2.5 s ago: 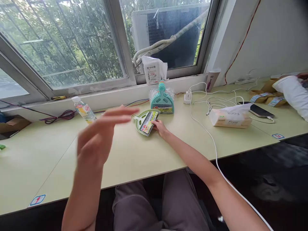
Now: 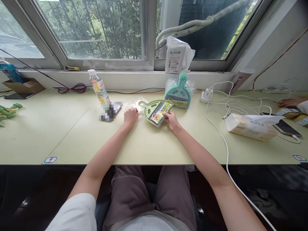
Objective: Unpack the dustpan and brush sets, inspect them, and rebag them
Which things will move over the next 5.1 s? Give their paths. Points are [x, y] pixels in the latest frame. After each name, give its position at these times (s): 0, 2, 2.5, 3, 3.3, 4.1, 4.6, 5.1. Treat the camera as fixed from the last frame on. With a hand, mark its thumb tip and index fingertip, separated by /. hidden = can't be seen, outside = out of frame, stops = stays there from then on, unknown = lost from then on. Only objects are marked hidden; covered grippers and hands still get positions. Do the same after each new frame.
green dustpan and brush set: [157, 112] [155, 108] [157, 106] [157, 107] [157, 106] [158, 105] [156, 105] [160, 101]
clear plastic bag: [133, 108] hidden [149, 98] [151, 99] [153, 99] [155, 100] [155, 100] [157, 99]

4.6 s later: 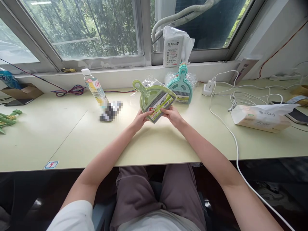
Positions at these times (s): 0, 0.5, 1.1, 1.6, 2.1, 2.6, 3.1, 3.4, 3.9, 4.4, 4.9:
clear plastic bag: [154, 96] [156, 95] [156, 98] [156, 99] [156, 101] [156, 103] [157, 105] [156, 105] [152, 106] stops
left hand: [153, 112]/[153, 107] [159, 121]/[164, 115] [154, 111]/[157, 107] [154, 112]/[156, 108] [153, 114]/[156, 109] [153, 115]/[156, 109] [153, 115]/[154, 109] [153, 115]/[154, 110] [148, 113]/[151, 109] [142, 110]/[145, 105] [143, 112]/[147, 107]
right hand: [159, 109]/[162, 106] [162, 106]/[164, 104] [160, 109]/[162, 107] [160, 109]/[162, 106] [160, 109]/[161, 107] [161, 108]/[161, 107] [164, 106]/[163, 106] [165, 106]/[163, 106] [167, 102]/[164, 105] [169, 105]/[166, 96] [169, 101]/[165, 102]

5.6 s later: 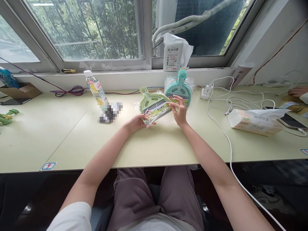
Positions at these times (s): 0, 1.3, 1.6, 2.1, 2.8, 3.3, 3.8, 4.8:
green dustpan and brush set: [154, 107] [162, 102] [160, 102] [157, 103] [158, 104] stops
clear plastic bag: [154, 108] [160, 103] [157, 102] [155, 103] [156, 105] [155, 104] [156, 105] [155, 108]
left hand: [148, 119]/[154, 116] [154, 117]/[155, 109] [148, 109]/[151, 107] [148, 109]/[146, 108] [150, 111]/[146, 109] [148, 110]/[146, 108] [147, 112]/[146, 111] [147, 113]/[144, 111]
right hand: [171, 104]/[167, 102] [170, 105]/[170, 102] [167, 106]/[168, 102] [166, 106]/[167, 101] [163, 109]/[166, 102] [163, 109]/[164, 109] [164, 110]/[167, 110] [162, 112]/[164, 111]

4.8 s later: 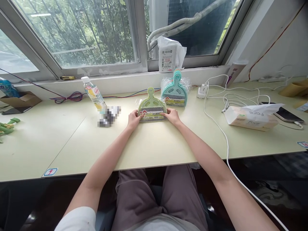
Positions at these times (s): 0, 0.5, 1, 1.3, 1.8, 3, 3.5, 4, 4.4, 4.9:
green dustpan and brush set: [152, 108] [134, 102] [136, 98] [137, 95] [134, 97] stops
clear plastic bag: [152, 110] [135, 103] [136, 98] [137, 95] [134, 98] stops
teal dustpan: [175, 93] [175, 93] [175, 93] [175, 93] [174, 92] [146, 106] [152, 109] [154, 110] [170, 99] [168, 103]
teal hand brush: [175, 94] [175, 94] [175, 94] [175, 94] [174, 94] [145, 106] [152, 108] [154, 109] [169, 99] [167, 102]
clear plastic bag: [175, 92] [175, 92] [175, 92] [175, 92] [174, 91] [146, 108] [153, 110] [150, 110] [109, 95] [116, 105]
yellow-green label card: [174, 102] [174, 102] [174, 102] [174, 102] [173, 100] [150, 111] [160, 113] [162, 111] [177, 101] [175, 105]
left hand: [145, 115]/[142, 114] [129, 107]/[127, 108] unknown
right hand: [160, 113]/[162, 112] [171, 108]/[171, 102] [176, 109]/[175, 104] [180, 108]/[185, 101] [180, 105]/[184, 102] [155, 114]/[154, 114] [158, 112]/[161, 109] [162, 108]/[164, 106] [176, 102]/[179, 99] [174, 104]/[177, 101]

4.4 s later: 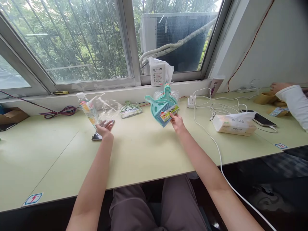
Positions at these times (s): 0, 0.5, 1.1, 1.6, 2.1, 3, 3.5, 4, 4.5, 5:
teal dustpan: [163, 110] [161, 114] [145, 124] [153, 132] [156, 136] [154, 132] [156, 134] [140, 116] [143, 133] [143, 133]
teal hand brush: [162, 110] [160, 113] [145, 124] [153, 132] [153, 134] [151, 132] [154, 131] [162, 132] [169, 132] [171, 132]
clear plastic bag: [104, 109] [111, 118] [118, 121] stops
yellow-green label card: [169, 113] [168, 116] [158, 120] [191, 122] stops
left hand: [98, 122]/[108, 119] [103, 121]/[99, 122] [139, 122]/[138, 119] [144, 123]/[146, 124] [148, 124]/[151, 126] [144, 125]/[148, 123] [147, 122]/[151, 121] [127, 116]/[129, 121] [134, 125]/[134, 127] [124, 120]/[124, 118]
right hand: [169, 113]/[171, 110] [167, 115]/[170, 112] [158, 119]/[156, 121] [164, 116]/[161, 118] [154, 120]/[155, 126] [150, 122]/[153, 127] [161, 118]/[155, 126] unknown

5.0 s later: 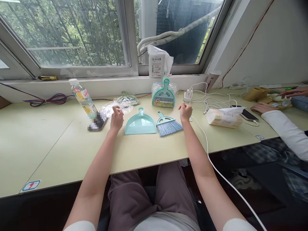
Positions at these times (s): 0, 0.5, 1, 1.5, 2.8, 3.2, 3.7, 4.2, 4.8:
teal dustpan: [141, 124] [141, 124] [140, 124] [141, 123] [157, 126] [160, 124] [161, 124] [157, 122] [147, 120]
teal hand brush: [167, 124] [167, 125] [164, 125] [166, 127] [157, 127] [160, 125] [161, 124] [157, 122] [146, 120]
left hand: [121, 111]/[121, 109] [119, 113]/[123, 109] [130, 117]/[128, 120] [129, 118]/[128, 122] [138, 124]/[146, 120] [142, 125]/[148, 124] [143, 124]/[147, 125] [140, 117]/[138, 105] [141, 121]/[139, 116]
right hand: [183, 103]/[177, 110] [166, 110]/[167, 117] [162, 120]/[166, 120] [163, 122]/[165, 120] [151, 124]/[153, 123] [153, 123]/[154, 122] [152, 123]/[154, 123] [151, 119]/[151, 119] [160, 110]/[158, 112]

